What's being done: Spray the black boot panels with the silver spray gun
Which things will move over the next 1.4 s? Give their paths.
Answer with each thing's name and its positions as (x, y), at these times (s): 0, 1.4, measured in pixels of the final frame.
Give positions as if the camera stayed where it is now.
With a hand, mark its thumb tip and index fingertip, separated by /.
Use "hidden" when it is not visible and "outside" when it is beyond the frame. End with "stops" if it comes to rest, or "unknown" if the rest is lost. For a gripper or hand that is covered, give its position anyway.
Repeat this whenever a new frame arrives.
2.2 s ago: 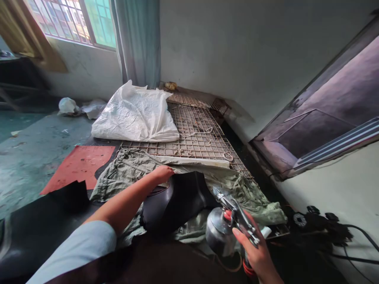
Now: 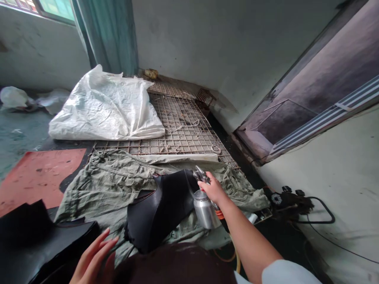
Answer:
silver spray gun: (205, 202) (200, 260)
left hand: (111, 256)/(115, 240) outside
right hand: (199, 182)/(199, 178) (203, 258)/(188, 239)

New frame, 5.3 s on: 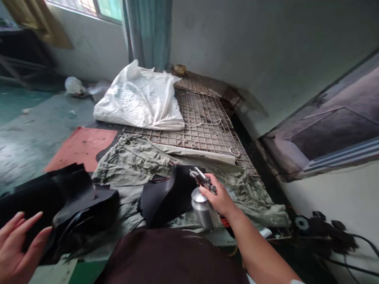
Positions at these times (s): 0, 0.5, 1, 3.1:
silver spray gun: (204, 200) (200, 222) (182, 244) (192, 202)
right hand: (200, 187)/(201, 178) (190, 208)/(186, 200) (180, 248)/(171, 236) (187, 186)/(185, 175)

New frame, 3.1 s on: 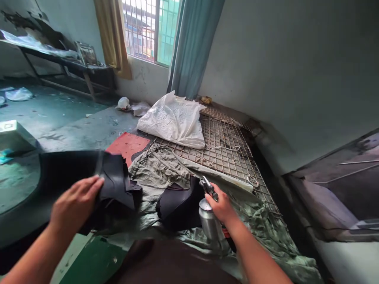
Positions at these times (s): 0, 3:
silver spray gun: (209, 210) (201, 238)
left hand: (97, 189)/(108, 182) outside/(48, 277)
right hand: (207, 193)/(205, 185) (194, 233)/(184, 220)

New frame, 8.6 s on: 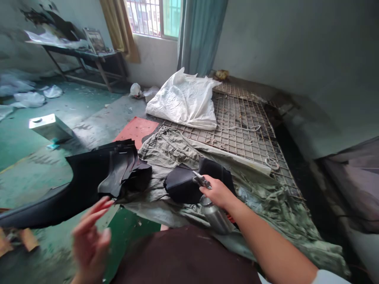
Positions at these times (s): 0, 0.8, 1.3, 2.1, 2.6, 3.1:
silver spray gun: (211, 205) (299, 247) (261, 228) (194, 196) (186, 186) (187, 190)
black boot panel: (192, 181) (207, 177) (172, 177) (80, 179) (88, 171) (89, 172)
right hand: (201, 187)/(196, 182) (313, 242)/(310, 227) (267, 223)/(264, 202) (193, 196)/(188, 183) (184, 184)/(178, 177) (184, 186)/(178, 179)

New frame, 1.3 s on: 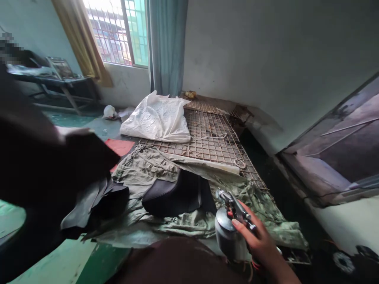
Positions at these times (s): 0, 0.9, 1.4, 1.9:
silver spray gun: (232, 226) (172, 211) (164, 202) (165, 206)
black boot panel: (151, 197) (38, 221) (50, 210) (52, 210)
right hand: (234, 219)/(232, 201) (171, 210)/(166, 199) (161, 201)/(156, 195) (161, 203)/(156, 196)

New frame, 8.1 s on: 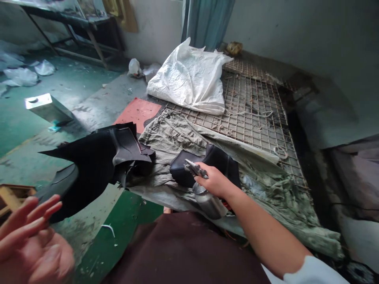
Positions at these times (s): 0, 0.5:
right hand: (196, 178)/(190, 168) (203, 183)/(196, 170)

